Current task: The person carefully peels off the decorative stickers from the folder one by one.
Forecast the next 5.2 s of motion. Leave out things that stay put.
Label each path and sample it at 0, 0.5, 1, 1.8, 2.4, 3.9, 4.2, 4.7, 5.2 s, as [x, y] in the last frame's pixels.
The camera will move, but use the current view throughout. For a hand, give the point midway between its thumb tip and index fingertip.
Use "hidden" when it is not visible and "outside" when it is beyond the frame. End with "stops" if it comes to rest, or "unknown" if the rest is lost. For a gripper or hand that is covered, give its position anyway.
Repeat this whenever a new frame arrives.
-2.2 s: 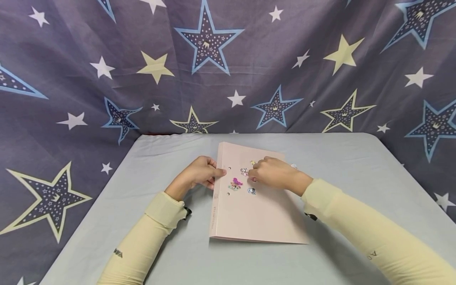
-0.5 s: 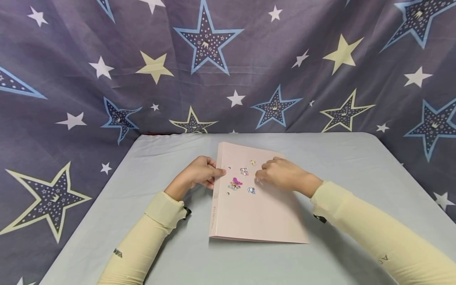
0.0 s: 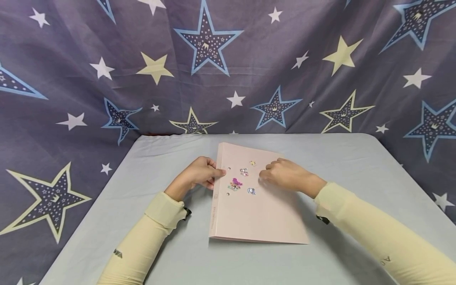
small red-pink sticker: [261, 180] [274, 169] [288, 164] [297, 169] [298, 172] hidden hidden hidden hidden
right hand: [259, 179] [272, 170] [284, 163] [292, 167] [296, 164] [253, 166] [249, 166] stops

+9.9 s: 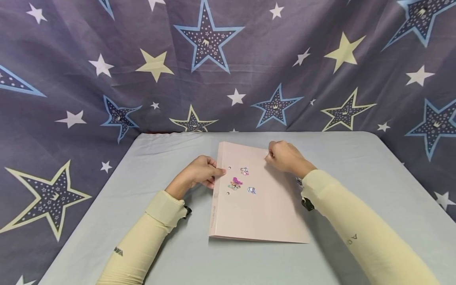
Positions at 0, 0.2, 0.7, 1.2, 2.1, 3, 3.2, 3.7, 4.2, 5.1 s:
small yellow sticker: [266, 159] [273, 159] [289, 159] [295, 162] [295, 165] hidden hidden hidden [296, 165] [296, 165]
right hand: [266, 155] [274, 154] [289, 155] [292, 160] [292, 166] [281, 164] [275, 164] [259, 167] [247, 170] [243, 173]

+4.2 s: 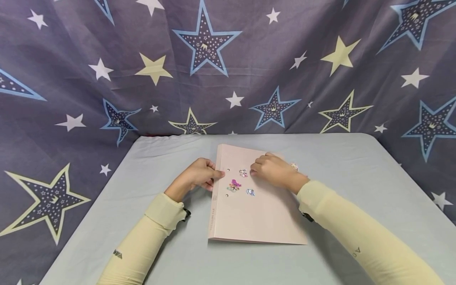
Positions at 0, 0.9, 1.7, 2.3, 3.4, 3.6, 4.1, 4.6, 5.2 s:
white and pink cartoon sticker: [243, 173] [243, 173] [242, 173] [241, 172] [254, 157] [258, 156] [272, 154] [286, 157] [292, 164]
right hand: [246, 171] [241, 174] [242, 173] [241, 172] [253, 159] [258, 157] [271, 155] [283, 156] [291, 163]

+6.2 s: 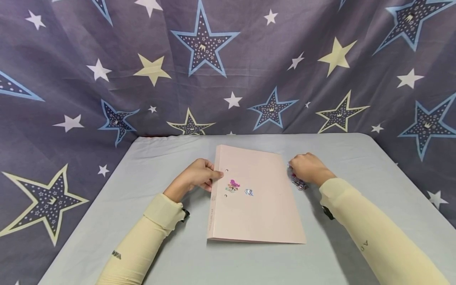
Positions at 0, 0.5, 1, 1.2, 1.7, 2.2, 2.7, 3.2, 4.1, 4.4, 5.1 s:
right hand: [287, 168] [288, 168] [275, 166] [269, 169] [254, 183] [247, 191] [243, 191] [241, 190] [244, 189] [245, 188] [255, 177]

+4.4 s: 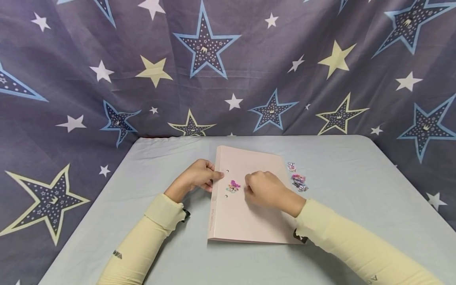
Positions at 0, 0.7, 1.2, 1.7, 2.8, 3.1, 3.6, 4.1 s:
blue and white cartoon sticker: [247, 187] hidden hidden hidden hidden hidden [292, 167] [292, 167]
right hand: [245, 188] [255, 178] [270, 168] [283, 163] [286, 169] [275, 169] [257, 175] [238, 185]

